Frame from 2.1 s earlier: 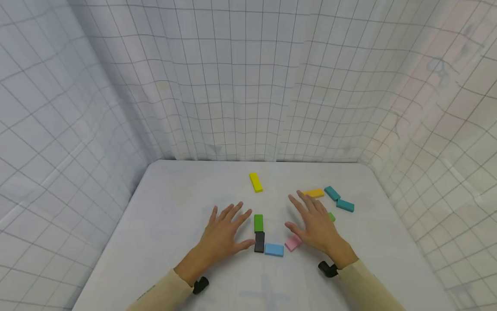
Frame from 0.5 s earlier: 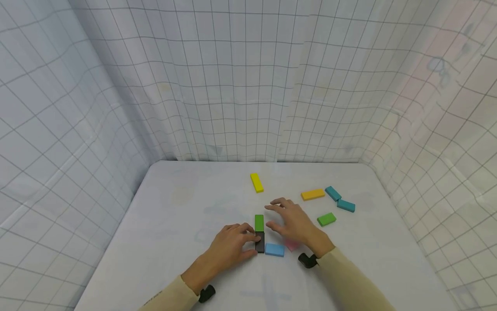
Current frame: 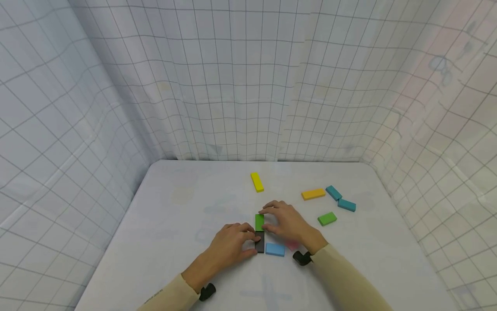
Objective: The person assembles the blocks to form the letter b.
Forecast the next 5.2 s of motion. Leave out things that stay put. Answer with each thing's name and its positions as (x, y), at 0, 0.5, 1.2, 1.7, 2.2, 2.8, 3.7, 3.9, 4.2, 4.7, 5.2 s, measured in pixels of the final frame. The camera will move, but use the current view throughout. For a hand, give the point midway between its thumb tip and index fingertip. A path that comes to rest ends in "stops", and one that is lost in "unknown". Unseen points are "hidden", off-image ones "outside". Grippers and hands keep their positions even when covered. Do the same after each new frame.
right hand: (253, 220) (251, 221) (251, 221) (251, 221) (251, 223) (251, 223) (251, 223) (251, 223) (252, 222) (252, 210) (253, 193)

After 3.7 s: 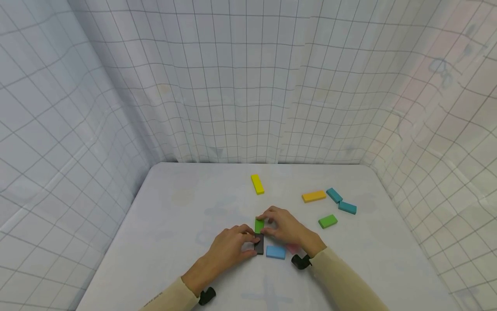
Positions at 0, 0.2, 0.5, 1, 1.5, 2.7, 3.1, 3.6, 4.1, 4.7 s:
yellow block: (257, 184) (257, 184) (257, 184) (257, 184) (257, 184) (258, 187) (258, 190) (258, 192) (259, 198) (260, 202)
right hand: (251, 226) (251, 225) (252, 224) (252, 213) (253, 195) (250, 193) (251, 196) (250, 198) (251, 201) (250, 207)

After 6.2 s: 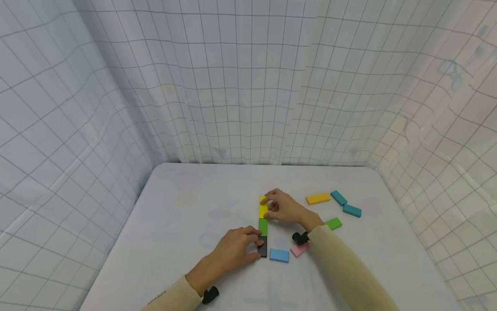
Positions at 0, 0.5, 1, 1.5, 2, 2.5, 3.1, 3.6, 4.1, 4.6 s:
right hand: (255, 211) (255, 211) (255, 211) (255, 211) (260, 207) (266, 202) (277, 201) (288, 197) (303, 197) (307, 199)

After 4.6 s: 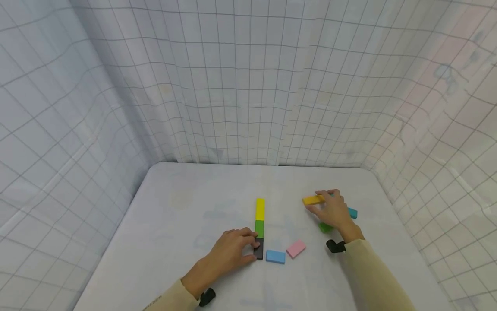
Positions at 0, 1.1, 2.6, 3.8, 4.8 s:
orange block: (314, 200) (310, 200) (296, 196) (280, 191) (268, 187)
right hand: (304, 200) (298, 202) (287, 199) (271, 193) (260, 189)

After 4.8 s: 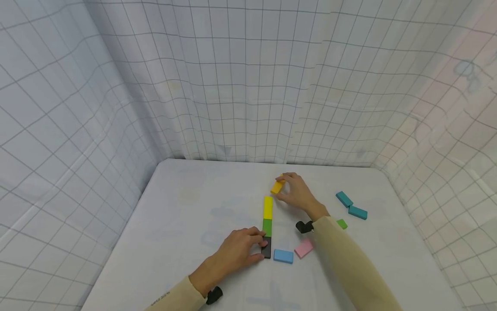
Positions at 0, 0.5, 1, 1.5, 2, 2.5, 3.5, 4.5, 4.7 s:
right hand: (267, 188) (263, 186) (263, 186) (263, 187) (261, 189) (261, 189) (261, 191) (263, 195) (264, 197)

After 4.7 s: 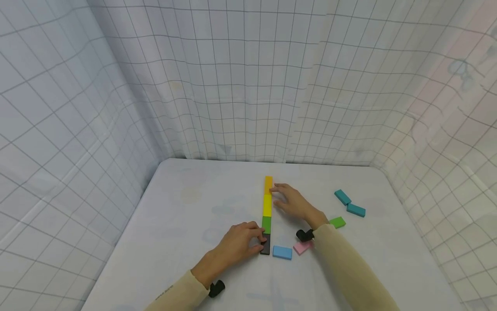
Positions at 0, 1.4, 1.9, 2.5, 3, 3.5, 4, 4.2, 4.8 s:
light blue block: (283, 252) (283, 252) (283, 252) (282, 251) (283, 252) (283, 249) (284, 241) (285, 237) (287, 223)
right hand: (264, 196) (267, 237) (268, 248) (269, 252) (269, 252) (270, 250) (271, 242) (273, 239) (275, 224)

